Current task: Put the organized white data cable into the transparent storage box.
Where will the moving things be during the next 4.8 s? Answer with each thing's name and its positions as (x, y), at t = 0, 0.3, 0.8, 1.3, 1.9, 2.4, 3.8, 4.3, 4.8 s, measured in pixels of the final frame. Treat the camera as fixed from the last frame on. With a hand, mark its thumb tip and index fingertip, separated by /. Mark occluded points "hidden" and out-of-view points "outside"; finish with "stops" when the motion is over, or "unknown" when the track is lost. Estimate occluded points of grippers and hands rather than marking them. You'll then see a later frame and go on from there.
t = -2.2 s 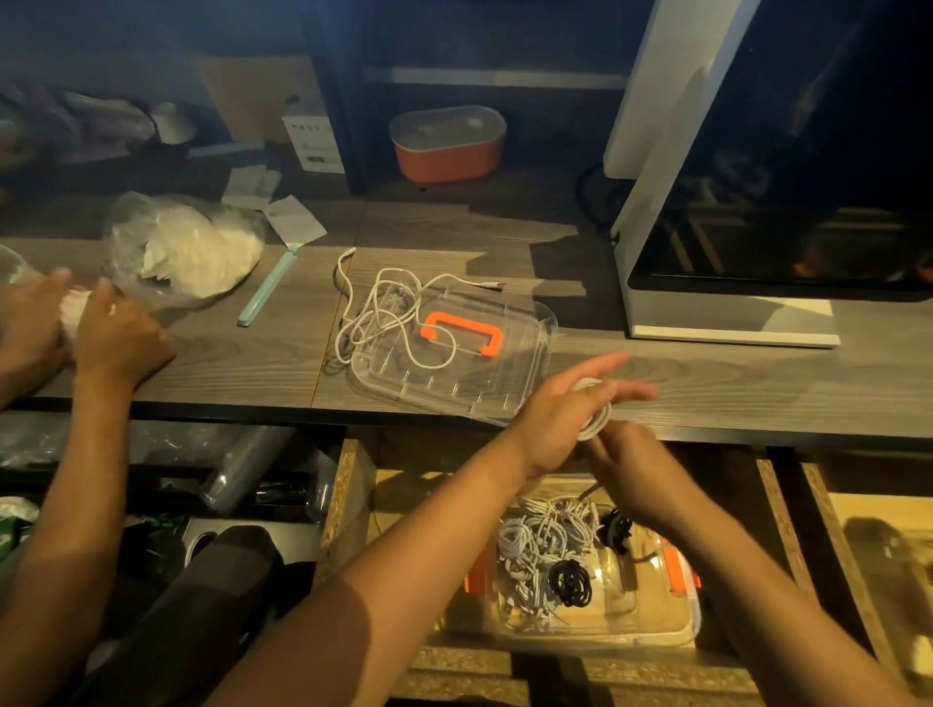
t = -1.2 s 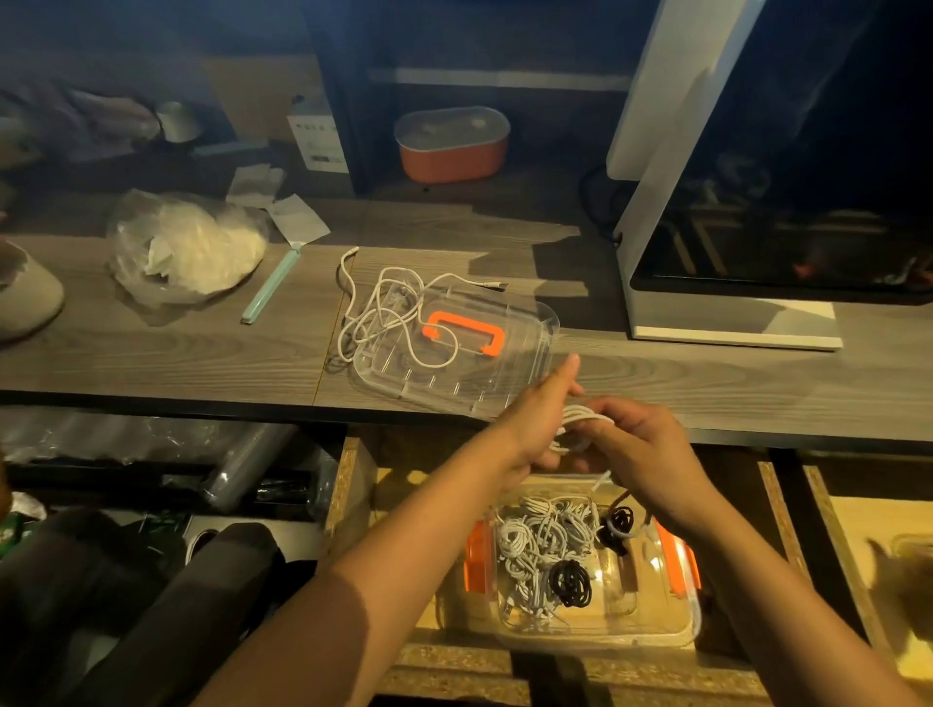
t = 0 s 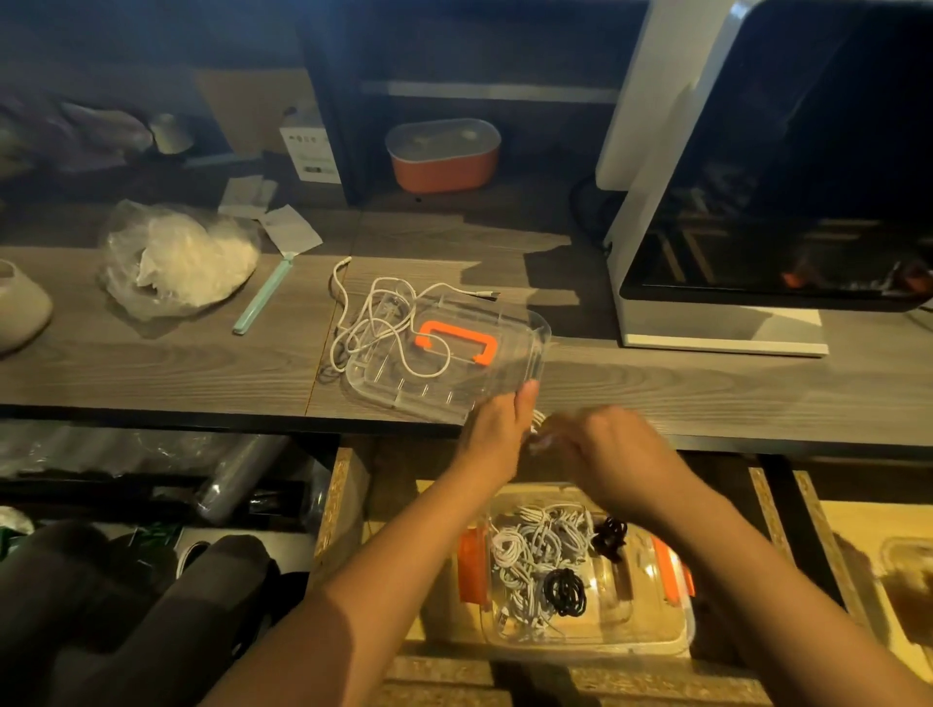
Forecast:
white data cable: (536, 424) (593, 454) (541, 428) (536, 433) (561, 435) (517, 415) hidden (541, 394) (549, 408)
left hand: (514, 379)/(526, 400) (570, 387)/(593, 445) (490, 368)/(527, 417) (517, 374)/(530, 418) (531, 376)/(571, 416) (520, 407)/(540, 414) unknown
right hand: (547, 428)/(534, 435) (562, 410)/(558, 401) (520, 472)/(509, 468) (521, 495)/(530, 504) (550, 398)/(555, 399) (549, 403)/(527, 441) unknown

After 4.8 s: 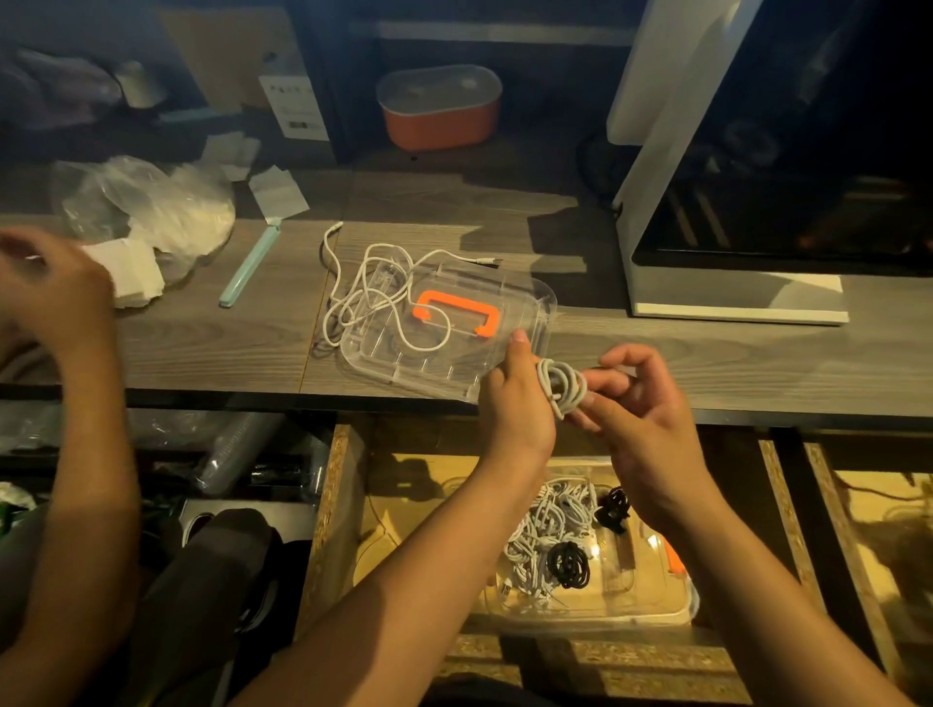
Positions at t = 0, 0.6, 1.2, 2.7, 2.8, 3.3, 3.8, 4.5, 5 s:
white data cable: (560, 386) (546, 405) (533, 390) hidden hidden hidden hidden hidden hidden
white data cable: (378, 292) (378, 292) (378, 292) (378, 292) (379, 301) (445, 327) (493, 294) (531, 298) (501, 288)
clear lid with orange handle: (449, 327) (449, 327) (449, 327) (449, 327) (449, 327) (493, 357) (515, 360) (520, 359) (530, 363)
left hand: (514, 326)/(551, 368) (519, 352)/(539, 408) (500, 345)/(519, 379) (431, 353)/(439, 339) (432, 351)/(443, 344) (522, 395)/(533, 359) (489, 309)/(479, 287) (524, 312)/(522, 312) (435, 262)/(438, 267)
right hand: (567, 391)/(581, 362) (544, 430)/(541, 421) (541, 439)/(531, 434) (540, 392)/(532, 390) (536, 391)/(528, 395) (547, 352)/(533, 365) (609, 298)/(589, 308) (680, 260)/(657, 260) (743, 331)/(742, 332)

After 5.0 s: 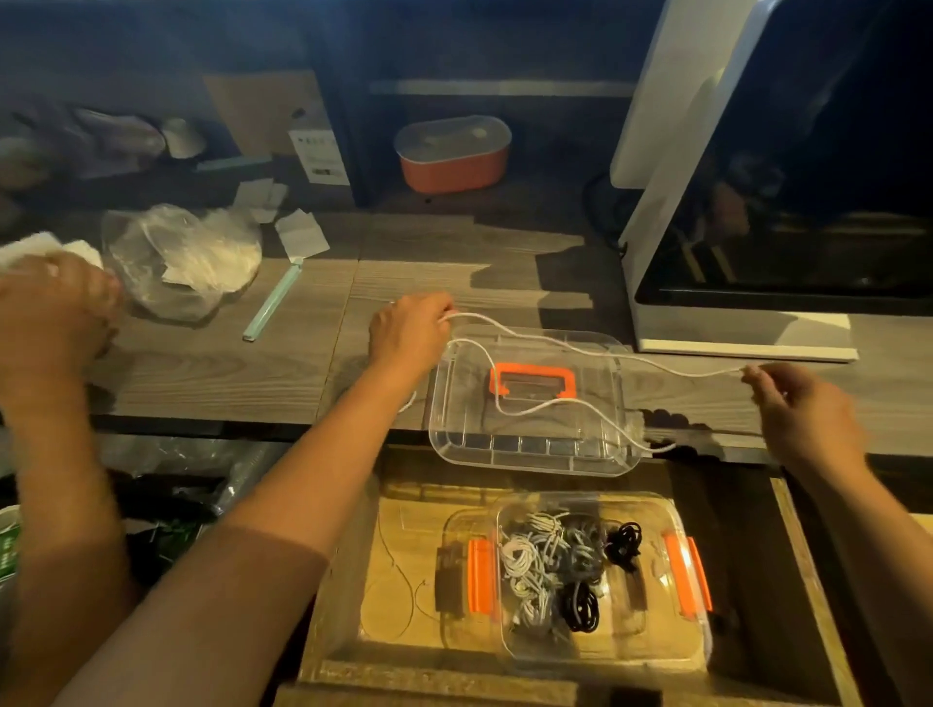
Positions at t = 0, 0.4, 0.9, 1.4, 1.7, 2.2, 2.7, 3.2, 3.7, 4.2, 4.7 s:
white data cable: (503, 332) (597, 357) (562, 366) (580, 402) (617, 379) (560, 409) (585, 362) (583, 356) (551, 421) (551, 371) (566, 336)
left hand: (444, 302)/(447, 307) (591, 352)/(582, 359) (494, 356)/(496, 357) (537, 395)/(545, 405) (594, 363)/(634, 358) (553, 311)/(536, 328) (594, 396)/(567, 416) (573, 391)/(596, 353) (579, 314)/(572, 327) (564, 412)/(548, 382) (578, 309)/(617, 300)
right hand: (744, 372)/(745, 371) (580, 349)/(580, 315) (691, 376)/(701, 323) (638, 393)/(632, 392) (627, 398)/(623, 410) (576, 403)/(571, 406) (624, 327)/(628, 331) (675, 334)/(667, 329) (532, 446)/(551, 470) (647, 309)/(636, 314) (585, 368)/(572, 405)

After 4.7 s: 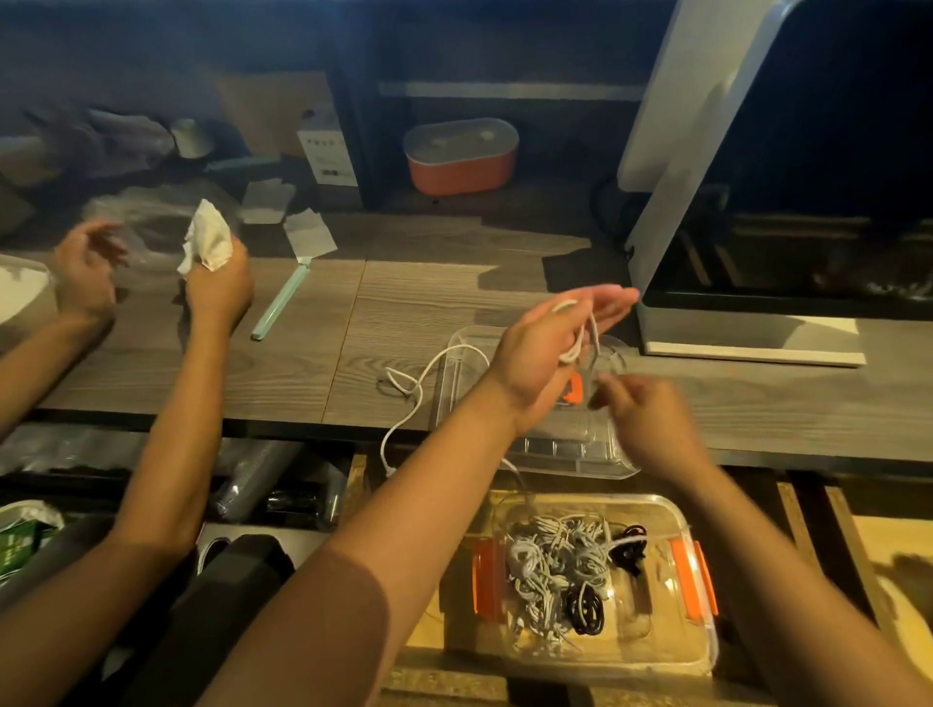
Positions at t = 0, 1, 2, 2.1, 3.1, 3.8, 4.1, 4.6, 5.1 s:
white data cable: (577, 335) (574, 372) (575, 385) (618, 366) (582, 415) (616, 372) (585, 347) (586, 402) (612, 387)
left hand: (589, 309)/(628, 300) (548, 390)/(573, 367) (579, 313)/(558, 310) (608, 355)/(578, 332) (551, 323)/(560, 305) (631, 392)/(658, 346) (601, 327)/(622, 316) (620, 417)/(595, 375) (632, 370)/(647, 338)
right hand: (594, 369)/(580, 405) (707, 289)/(695, 283) (641, 372)/(642, 381) (658, 352)/(665, 365) (601, 425)/(608, 435) (670, 370)/(670, 393) (581, 426)/(567, 465) (631, 392)/(645, 399) (655, 364)/(646, 413)

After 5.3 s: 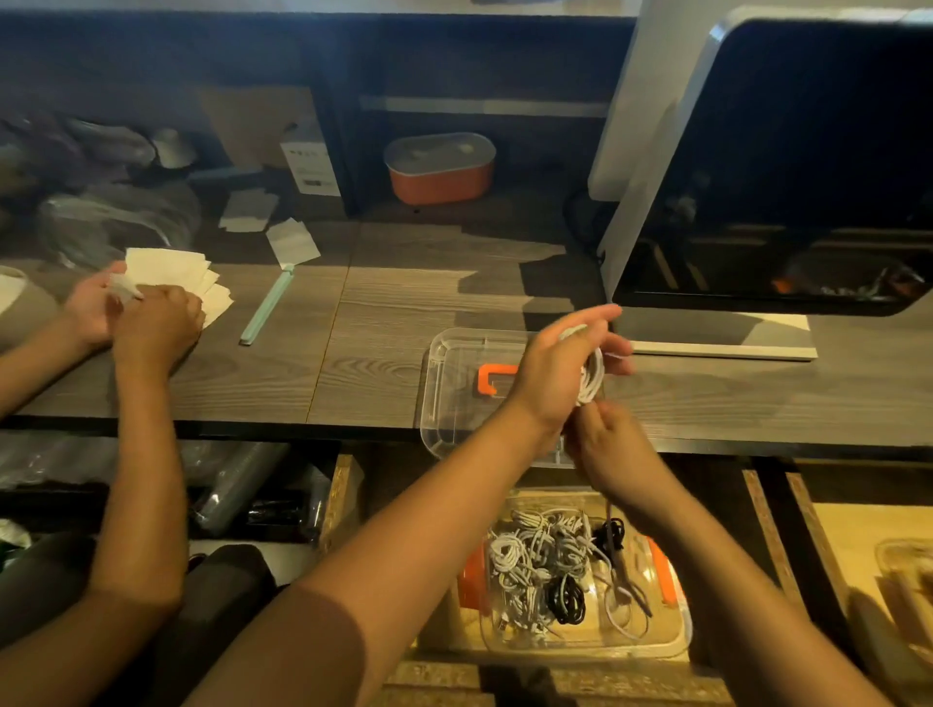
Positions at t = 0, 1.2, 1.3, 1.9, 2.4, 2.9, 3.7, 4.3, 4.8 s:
white data cable: (588, 372) (580, 411) (569, 417) (542, 383) (591, 452) (547, 397) (519, 393) (591, 458) (531, 400)
left hand: (596, 325)/(622, 307) (571, 352)/(572, 400) (553, 359)/(559, 408) (501, 338)/(533, 379) (579, 381)/(581, 442) (499, 358)/(531, 388) (468, 355)/(501, 392) (595, 398)/(607, 443) (478, 362)/(513, 390)
right hand: (571, 393)/(563, 437) (572, 389)/(567, 417) (575, 399)/(568, 415) (534, 444)/(518, 438) (575, 421)/(588, 408) (537, 435)/(528, 458) (543, 449)/(559, 482) (560, 427)/(586, 404) (526, 435)/(513, 465)

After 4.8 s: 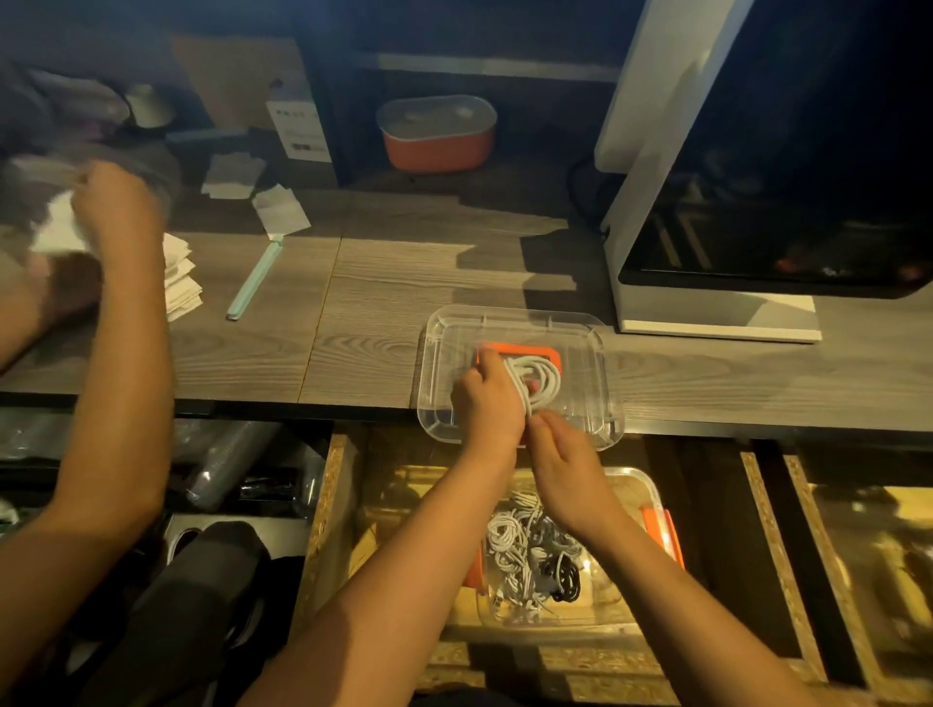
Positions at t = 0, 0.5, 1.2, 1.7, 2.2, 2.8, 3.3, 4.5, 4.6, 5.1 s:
white data cable: (534, 382) (552, 424) (612, 425) (523, 399) (524, 405) (505, 417) (512, 423) (546, 398) (550, 407) (554, 433)
left hand: (479, 341)/(515, 371) (519, 360)/(533, 404) (586, 343)/(611, 401) (471, 362)/(504, 382) (472, 379)/(517, 408) (456, 395)/(489, 419) (470, 391)/(491, 423) (513, 340)/(522, 372) (523, 349)/(530, 379) (524, 374)/(535, 410)
right hand: (528, 418)/(514, 448) (550, 421)/(513, 414) (593, 334)/(601, 367) (541, 440)/(522, 429) (543, 424)/(540, 394) (502, 407)/(467, 372) (518, 449)/(513, 460) (557, 385)/(528, 374) (560, 376)/(527, 390) (547, 404)/(535, 422)

